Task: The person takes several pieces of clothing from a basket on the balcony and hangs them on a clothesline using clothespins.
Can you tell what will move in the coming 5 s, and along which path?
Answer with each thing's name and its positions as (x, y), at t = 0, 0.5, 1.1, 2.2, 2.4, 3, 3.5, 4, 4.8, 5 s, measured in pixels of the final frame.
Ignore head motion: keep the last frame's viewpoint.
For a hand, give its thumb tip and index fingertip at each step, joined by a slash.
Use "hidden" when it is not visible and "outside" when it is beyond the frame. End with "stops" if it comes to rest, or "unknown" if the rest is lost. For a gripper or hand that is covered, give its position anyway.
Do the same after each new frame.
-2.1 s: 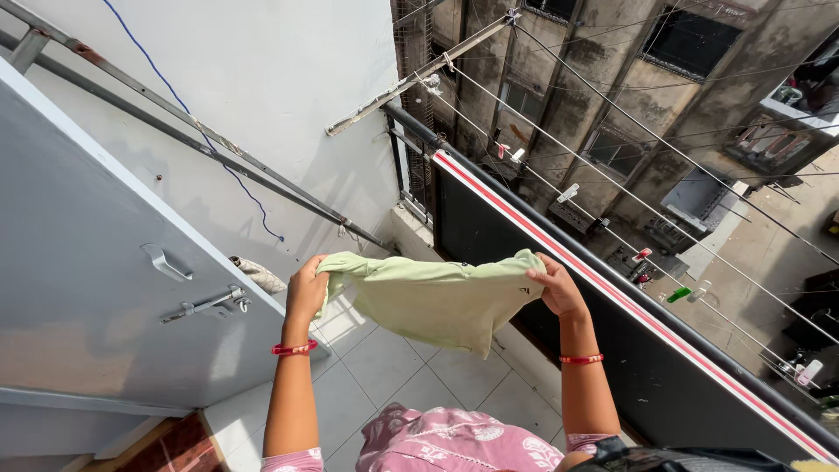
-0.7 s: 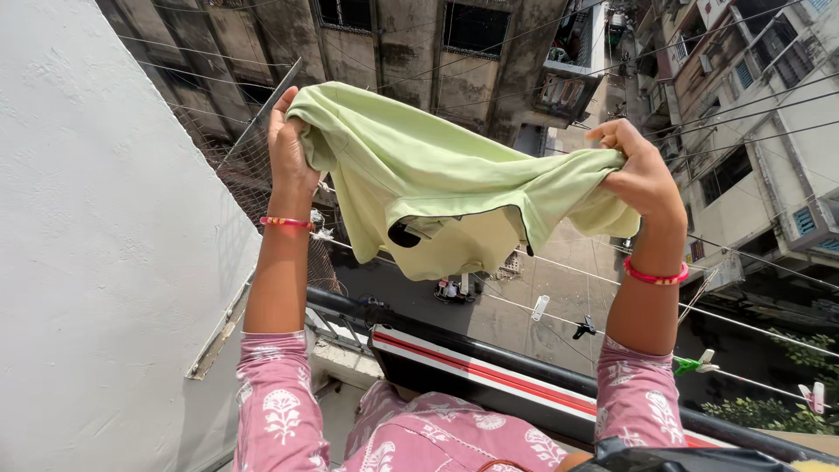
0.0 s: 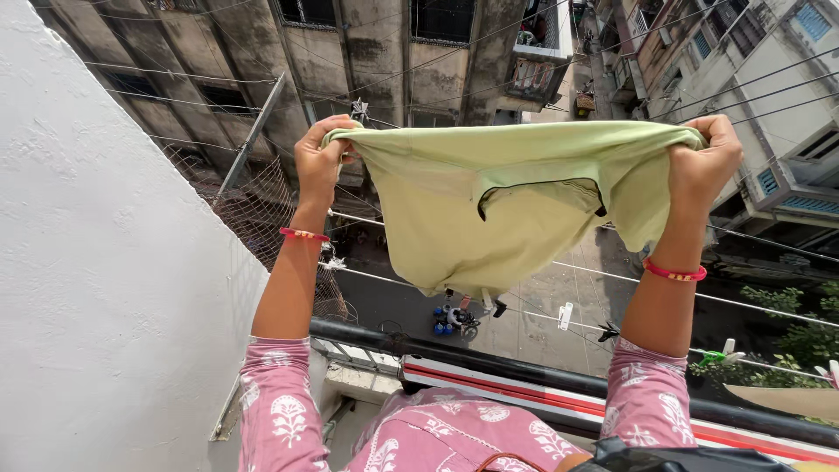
light green T-shirt: (505, 197) (485, 214) (442, 265) (434, 284) (436, 280) (467, 245) (447, 243) (453, 250) (441, 278) (435, 276)
black clothespin: (498, 308) (498, 308) (498, 308) (498, 308) (498, 308) (498, 308) (498, 308) (498, 308) (498, 308) (517, 299)
left hand: (345, 136)/(349, 123) (323, 152)/(333, 156) (374, 228)/(363, 213) (384, 302)/(369, 299) (389, 291)/(380, 290) (394, 227)/(390, 211) (365, 199)/(362, 201) (365, 222)/(369, 216) (365, 244)/(364, 239) (359, 245)/(359, 242)
right hand: (664, 137)/(673, 132) (629, 192)/(629, 182) (515, 241)/(512, 238) (489, 290)/(488, 288) (485, 309)/(486, 309) (561, 235)/(558, 226) (541, 219)/(546, 213) (541, 253)/(533, 239) (506, 284)/(511, 289) (499, 297)/(508, 310)

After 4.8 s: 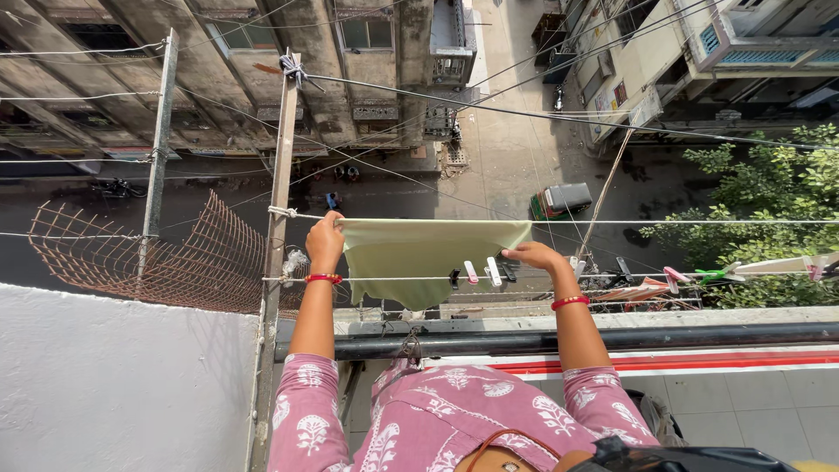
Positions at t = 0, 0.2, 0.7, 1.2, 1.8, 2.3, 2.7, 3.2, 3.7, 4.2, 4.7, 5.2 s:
light green T-shirt: (426, 256) (420, 254) (420, 240) (408, 251) (422, 244) (416, 241) (433, 252) (439, 242) (406, 257) stops
black clothespin: (507, 273) (508, 278) (510, 241) (506, 223) (505, 267) stops
white clothespin: (493, 271) (493, 271) (493, 271) (493, 271) (484, 273) (473, 242) (330, 221) (391, 299) stops
left hand: (340, 225)/(339, 220) (334, 227)/(334, 224) (330, 228)/(331, 226) (330, 230)/(326, 213) (327, 215)/(328, 211) (332, 219)/(335, 214) (335, 223)/(339, 220) (336, 224)/(330, 208) (458, 308)/(457, 290) (622, 449)/(634, 442) (699, 411)/(716, 394) (696, 401)/(700, 386)
right hand: (497, 254)/(504, 257) (490, 269)/(501, 280) (510, 248)/(514, 236) (503, 233)/(508, 214) (482, 265)/(480, 264) (491, 246)/(494, 236) (352, 221)/(359, 213) (374, 247)/(382, 198) (633, 380)/(644, 374) outside outside outside

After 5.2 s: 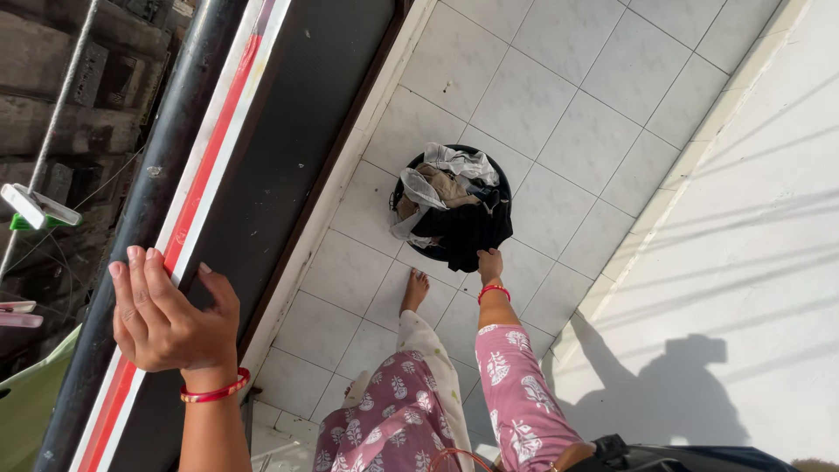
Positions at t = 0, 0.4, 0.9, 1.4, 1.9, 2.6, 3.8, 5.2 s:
black T-shirt with beige collar: (465, 236) (465, 236) (466, 270) (455, 458) outside outside hidden outside
left hand: (188, 268)/(152, 252) (172, 266)/(124, 251) (187, 248)/(132, 231) (341, 293)/(399, 284) (268, 381)/(292, 372) outside unknown
right hand: (476, 246)/(484, 247) (499, 229)/(492, 241) (529, 292)/(502, 273) outside outside outside unknown

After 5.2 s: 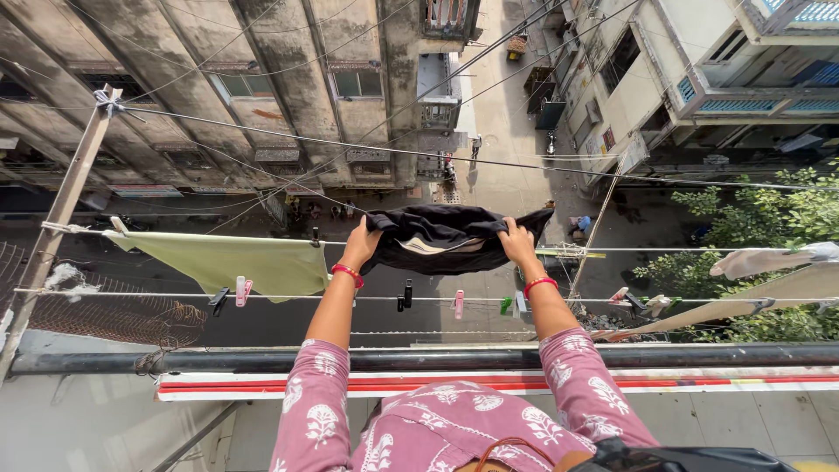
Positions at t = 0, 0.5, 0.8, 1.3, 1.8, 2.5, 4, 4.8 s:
black T-shirt with beige collar: (439, 239) (440, 285) (431, 271) (437, 274) (441, 277) (441, 246) (437, 289) (436, 271)
left hand: (379, 227)/(372, 215) (391, 267)/(377, 267) (393, 292)/(375, 291) (393, 290)/(374, 291) (389, 308)/(375, 304) (358, 209)/(353, 215) (366, 286)/(359, 274) (336, 256)/(343, 248)
right hand: (496, 225)/(501, 214) (493, 251)/(499, 251) (492, 250)/(495, 238) (501, 265)/(503, 256) (491, 297)/(499, 293) (547, 216)/(544, 210) (536, 265)/(530, 251) (546, 244)/(542, 237)

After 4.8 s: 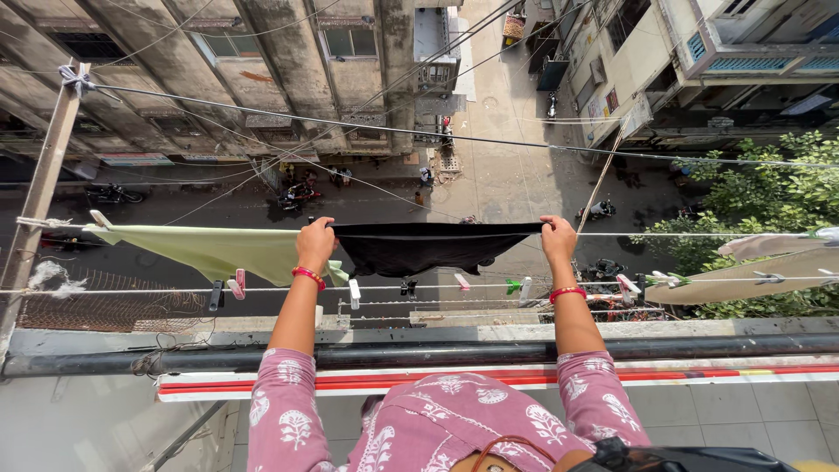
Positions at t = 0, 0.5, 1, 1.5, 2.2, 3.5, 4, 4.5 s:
black T-shirt with beige collar: (430, 246) (432, 241) (426, 263) (422, 265) (421, 259) (433, 265) (431, 264) (427, 255)
pink clothespin: (461, 282) (461, 282) (461, 282) (452, 303) (452, 287) (329, 236) stops
black clothespin: (408, 286) (408, 286) (408, 286) (408, 286) (408, 286) (408, 286) (408, 287) (472, 248)
left hand: (327, 230)/(334, 221) (319, 216)/(324, 201) (327, 263)/(336, 252) (341, 262)/(336, 250) (335, 259)/(338, 245) (343, 256)/(335, 254) (341, 258)/(339, 256) (405, 250)/(396, 244)
right hand: (547, 220)/(543, 212) (570, 212)/(564, 199) (527, 259)/(515, 252) (440, 290)/(445, 300) (457, 306)/(461, 293) (358, 252)/(362, 224) (406, 308)/(409, 285) (466, 254)/(469, 242)

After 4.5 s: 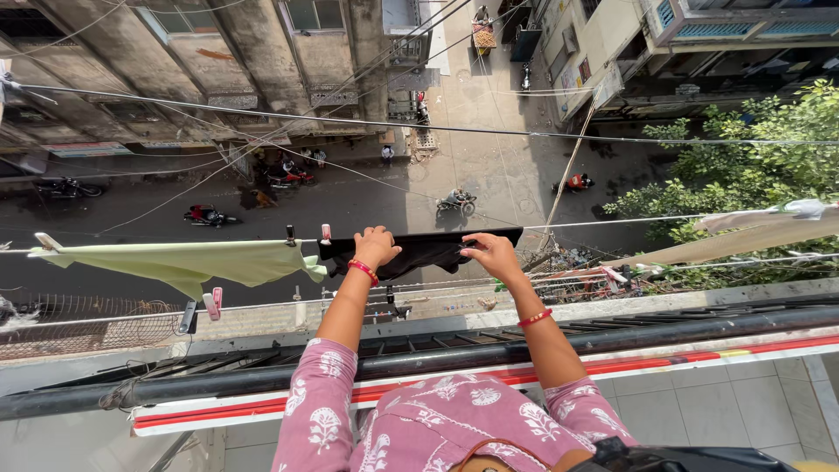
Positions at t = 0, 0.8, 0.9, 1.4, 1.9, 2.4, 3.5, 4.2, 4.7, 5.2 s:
black T-shirt with beige collar: (422, 252) (419, 258) (413, 261) (366, 205) stops
beige garment: hidden hidden hidden (533, 468) (533, 468) outside (539, 466) outside outside outside
sheer grey-white cloth: hidden hidden hidden (509, 425) (509, 425) (509, 425) (509, 425) outside outside hidden
black clothespin: (469, 245) (474, 227) stops
left hand: (400, 248)/(391, 242) (385, 260)/(381, 255) (377, 266)/(373, 259) (442, 341)/(446, 329) (546, 445)/(565, 416) (562, 418)/(579, 402) (533, 386)/(548, 374) (523, 391)/(540, 371) outside/(548, 455) outside
right hand: (463, 252)/(466, 238) (514, 244)/(521, 198) (522, 249)/(535, 208) (630, 410)/(644, 399) outside outside outside outside outside outside

